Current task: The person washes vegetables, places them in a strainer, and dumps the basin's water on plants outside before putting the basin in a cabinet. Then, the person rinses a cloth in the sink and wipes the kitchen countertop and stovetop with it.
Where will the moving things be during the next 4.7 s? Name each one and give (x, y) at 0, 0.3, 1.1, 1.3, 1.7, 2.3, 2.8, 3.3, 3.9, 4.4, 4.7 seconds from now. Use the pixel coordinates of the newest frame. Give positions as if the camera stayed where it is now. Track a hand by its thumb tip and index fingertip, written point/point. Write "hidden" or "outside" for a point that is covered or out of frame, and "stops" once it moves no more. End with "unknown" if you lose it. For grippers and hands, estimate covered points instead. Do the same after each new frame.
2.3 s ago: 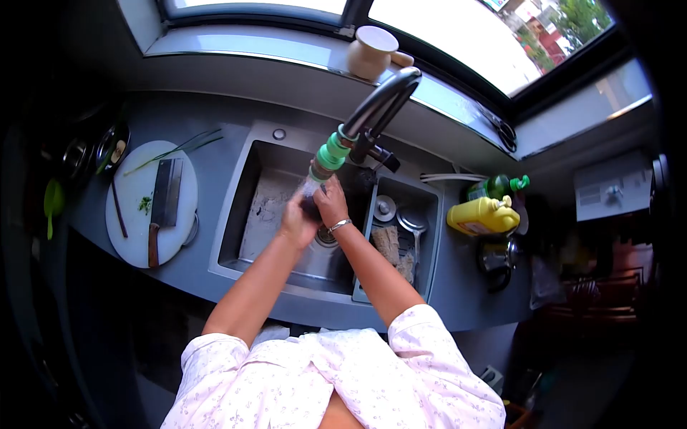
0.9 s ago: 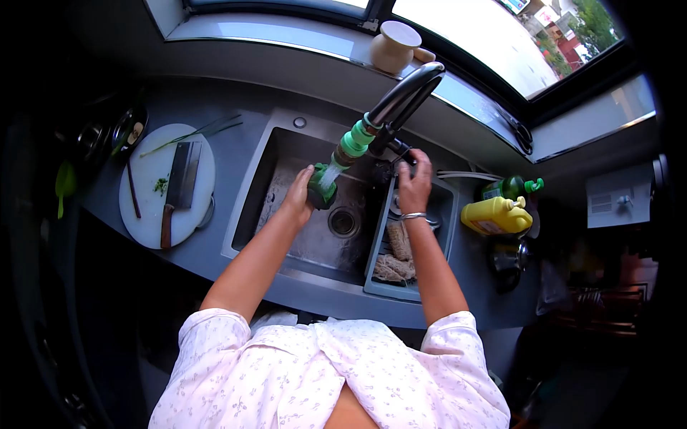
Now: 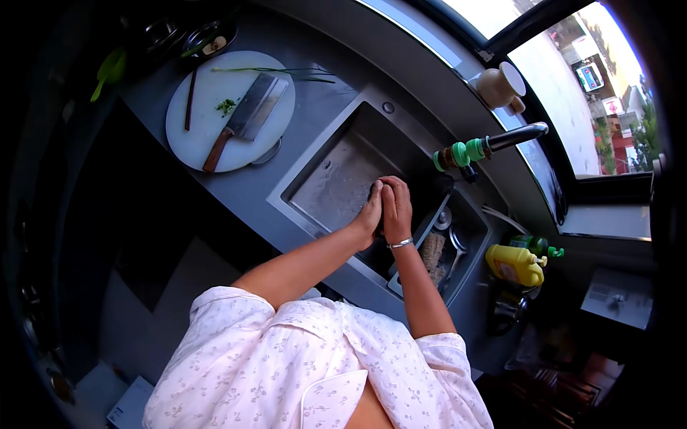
dark gray and green cloth: (380, 209) (378, 202) (382, 220) (380, 225) (408, 251) (401, 243) (271, 272) (115, 323) (85, 320) (46, 241) (49, 211)
left hand: (376, 178)/(394, 188) (376, 175)/(381, 185) (384, 188)/(397, 202) (395, 203)/(397, 208) (415, 269)/(423, 253) (397, 255)/(391, 219) (240, 263)/(257, 245) (121, 328)/(95, 310) (73, 325)/(76, 312) (40, 255)/(44, 249) (42, 228)/(46, 231)
right hand: (383, 187)/(386, 178) (387, 168)/(386, 177) (394, 209)/(401, 195) (403, 244)/(417, 218) (415, 246)/(422, 228) (394, 261)/(400, 226) (280, 260)/(275, 241) (117, 321)/(105, 315) (82, 313)/(84, 303) (44, 204)/(45, 200) (46, 168)/(50, 166)

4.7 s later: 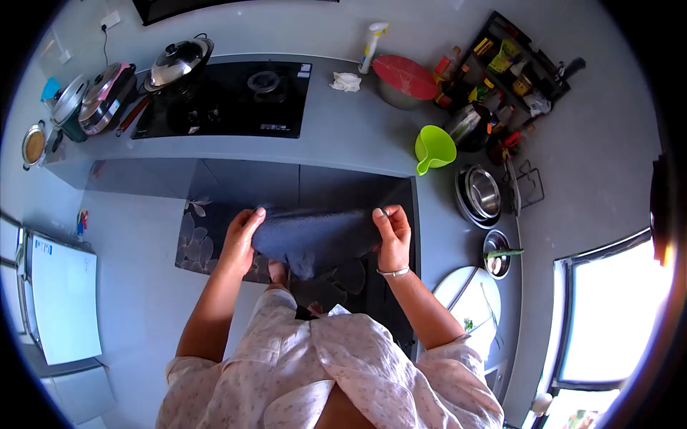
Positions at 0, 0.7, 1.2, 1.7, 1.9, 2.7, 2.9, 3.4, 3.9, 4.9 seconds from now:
dark gray and green cloth: (315, 236) (335, 127) (329, 129) (269, 118) (229, 124) (164, 141) (150, 145) (122, 148) (108, 149) (87, 148)
left hand: (262, 207)/(260, 215) (267, 156)/(268, 153) (250, 140)/(252, 140) (228, 155)/(230, 152) (222, 167)/(222, 164) (170, 300)/(175, 301) (151, 304)/(155, 304) (107, 247)/(110, 246) (103, 267)/(107, 268) (60, 183)/(62, 182)
right hand: (378, 207)/(383, 215) (318, 120)/(331, 108) (317, 129)/(324, 116) (257, 134)/(254, 115) (222, 140)/(214, 124) (157, 157)/(148, 144) (145, 158)/(138, 144) (115, 159)/(111, 145) (103, 158)/(101, 144) (85, 159)/(83, 147)

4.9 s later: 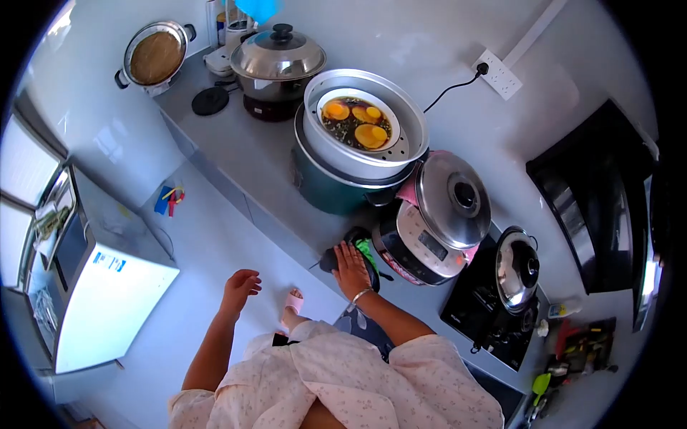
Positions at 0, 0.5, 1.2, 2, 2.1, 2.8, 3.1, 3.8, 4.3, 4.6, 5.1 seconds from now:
dark gray and green cloth: (353, 260) (332, 240) (328, 236) (313, 224) (307, 221) (279, 143) (241, 142) (221, 130) (266, 183) (291, 207) (342, 245)
left hand: (252, 275)/(257, 273) (265, 129)/(274, 126) (299, 112)/(311, 117) (287, 116)/(302, 123) (279, 122)/(292, 129) (218, 142)/(222, 139) (219, 145)/(220, 133) (228, 137)/(222, 120) (265, 203)/(274, 186) (289, 228)/(299, 216) (346, 266)/(358, 248)
right hand: (334, 268)/(339, 244) (314, 251)/(315, 225) (311, 247)/(313, 221) (292, 231)/(298, 204) (286, 227)/(290, 200) (262, 142)/(275, 128) (226, 150)/(232, 132) (245, 180)/(246, 166) (264, 235)/(262, 221) (303, 312)/(305, 299) (330, 381)/(334, 372)

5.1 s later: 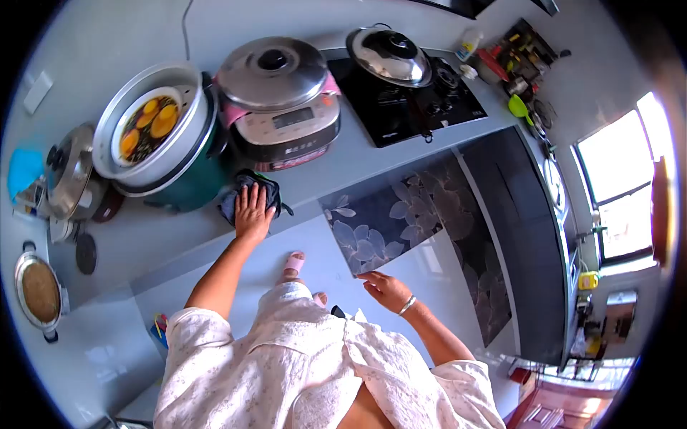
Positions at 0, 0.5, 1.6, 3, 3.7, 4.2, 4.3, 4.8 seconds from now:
dark gray and green cloth: (251, 197) (347, 155) (436, 147) (505, 127) (510, 120) (522, 122) (523, 125) (521, 188)
left hand: (272, 205)/(263, 184) (362, 171)/(356, 146) (437, 157)/(445, 149) (505, 134)/(511, 131) (514, 131)/(516, 121) (520, 109)/(521, 113) (522, 112)/(523, 118) (521, 181)/(513, 184)
right hand: (369, 283)/(362, 274) (389, 255)/(385, 246) (468, 275)/(466, 270) (532, 195)/(530, 192) (537, 175)/(535, 173) (529, 124)/(520, 124) (526, 121)/(517, 121) (526, 161)/(522, 163)

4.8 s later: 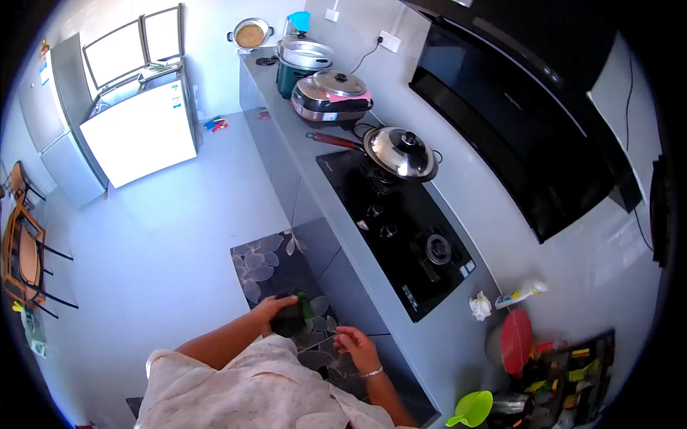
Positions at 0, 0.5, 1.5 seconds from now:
dark gray and green cloth: (291, 315) (204, 249) (203, 104)
left hand: (298, 297)/(297, 301) (191, 231)/(206, 233) (212, 99)/(215, 98)
right hand: (344, 333)/(340, 327) (253, 199)/(251, 199) (333, 68)/(340, 66)

